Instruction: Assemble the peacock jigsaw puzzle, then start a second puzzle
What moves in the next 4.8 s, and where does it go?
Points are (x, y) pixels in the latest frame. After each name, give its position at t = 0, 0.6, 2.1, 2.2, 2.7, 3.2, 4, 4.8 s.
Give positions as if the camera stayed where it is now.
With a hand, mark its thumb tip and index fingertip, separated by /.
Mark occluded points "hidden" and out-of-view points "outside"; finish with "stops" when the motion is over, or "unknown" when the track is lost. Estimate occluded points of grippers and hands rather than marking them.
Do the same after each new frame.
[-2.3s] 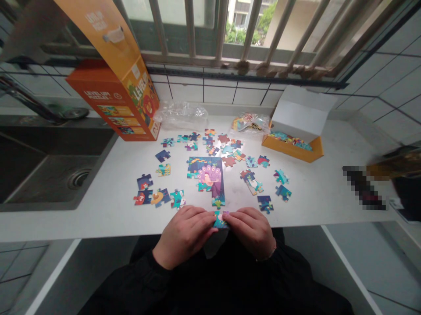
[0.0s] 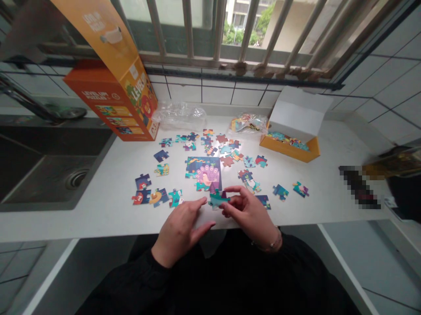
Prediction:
turquoise striped puzzle piece: (218, 199) (208, 203) (209, 200) (209, 200) (203, 200) stops
left hand: (210, 222)/(208, 201) (203, 210)/(205, 200) (207, 211)/(207, 190) (208, 212)/(208, 191) (181, 204)/(178, 182) (171, 205)/(174, 188) (190, 214)/(197, 204) (196, 219)/(200, 213)
right hand: (223, 203)/(226, 192) (227, 199)/(225, 199) (216, 208)/(212, 194) (216, 208)/(211, 192) (221, 204)/(218, 189) (221, 205)/(218, 192) (225, 200)/(223, 196) (252, 192)/(260, 180)

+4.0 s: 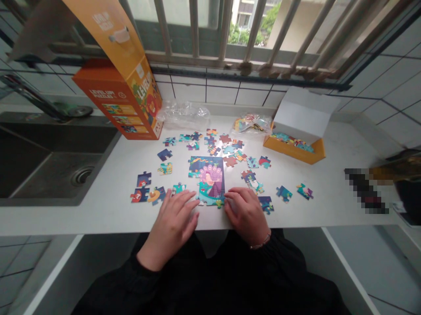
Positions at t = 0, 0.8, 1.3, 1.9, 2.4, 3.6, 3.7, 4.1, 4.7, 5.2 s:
puzzle piece with white animal: (256, 186) (259, 186) (205, 212) stops
left hand: (193, 213)/(200, 203) (198, 218)/(202, 213) (197, 218)/(202, 215) (198, 219)/(203, 215) (199, 220)/(205, 214) (207, 228)/(207, 213) (207, 228)/(208, 213) (207, 229)/(207, 213) (207, 229)/(207, 215) (204, 224)/(204, 213)
right hand: (228, 201)/(226, 196) (255, 193)/(263, 181) (212, 221)/(210, 210) (211, 221)/(210, 212) (213, 221)/(210, 208) (216, 216)/(209, 209) (216, 217)/(209, 210) (214, 218)/(209, 208) (220, 214)/(212, 208) (222, 212)/(211, 205)

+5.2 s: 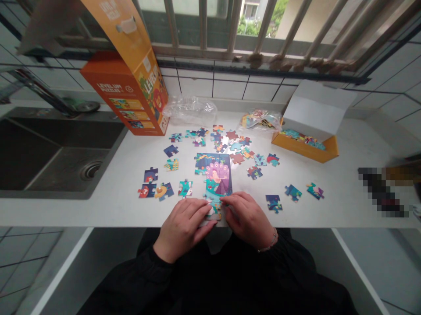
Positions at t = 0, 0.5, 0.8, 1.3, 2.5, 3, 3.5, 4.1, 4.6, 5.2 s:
orange, brown and green puzzle piece: (247, 153) (247, 153) (247, 153) (247, 153) (251, 152) (245, 177) (229, 204) (277, 179) (271, 184) (266, 186)
left hand: (211, 221)/(212, 209) (211, 218)/(214, 207) (213, 220)/(216, 208) (215, 225)/(218, 204) stops
right hand: (230, 209)/(219, 202) (227, 212)/(217, 209) (226, 212)/(216, 210) (230, 209)/(220, 206) (251, 153)/(254, 150) (243, 173)/(249, 173) (229, 205)/(232, 201) (276, 178)/(283, 184) (274, 183)/(279, 186) (268, 185)/(268, 178)

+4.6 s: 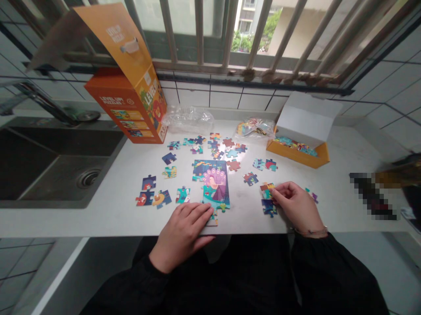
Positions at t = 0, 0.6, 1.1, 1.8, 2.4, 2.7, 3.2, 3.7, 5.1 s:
teal and purple puzzle piece: (312, 195) (312, 195) (312, 195) (312, 195) (312, 195) (312, 195) (312, 195) (310, 198) (224, 217)
orange, brown and green puzzle piece: (267, 190) (262, 193) (231, 211) (226, 213) (225, 213) (238, 202) (291, 181) stops
right hand: (270, 189)/(275, 192) (264, 191)/(264, 185) (236, 210)/(233, 209) (230, 224)/(225, 207) (231, 224)/(230, 217) (243, 212)/(244, 210) (296, 187)/(298, 185) (306, 203)/(313, 195) (230, 226)/(228, 215)

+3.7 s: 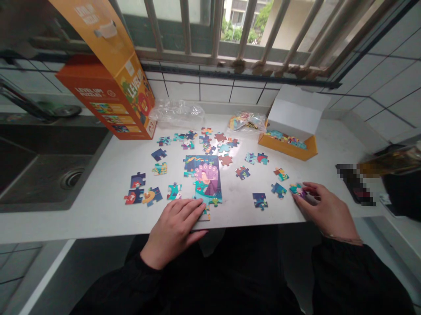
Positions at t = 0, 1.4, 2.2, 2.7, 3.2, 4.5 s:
teal and purple puzzle piece: (298, 190) (214, 212) (214, 210) (216, 211) (227, 201) (274, 184)
left hand: (205, 228)/(206, 206) (204, 229)/(209, 208) (204, 229)/(210, 211) (203, 228)/(209, 210) (204, 228)/(207, 207) (161, 175)/(163, 163)
right hand: (295, 195)/(302, 186) (222, 221)/(220, 210) (220, 222)/(218, 210) (220, 220)/(219, 208) (236, 207)/(230, 204) (284, 188)/(284, 187)

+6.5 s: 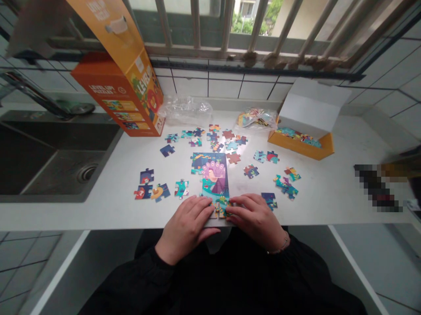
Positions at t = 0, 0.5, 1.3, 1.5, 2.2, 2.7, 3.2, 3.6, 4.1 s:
left hand: (218, 229)/(216, 210) (217, 228)/(218, 210) (218, 228)/(218, 210) (218, 228)/(217, 210) (217, 228)/(218, 210) (216, 226)/(219, 210) (217, 227)/(217, 210) (210, 223)/(205, 216) (208, 221)/(202, 232)
right hand: (230, 216)/(227, 211) (231, 217)/(226, 213) (233, 219)/(227, 215) (233, 219)/(226, 216) (229, 221)/(226, 216) (230, 220)/(226, 213) (292, 176)/(299, 172) stops

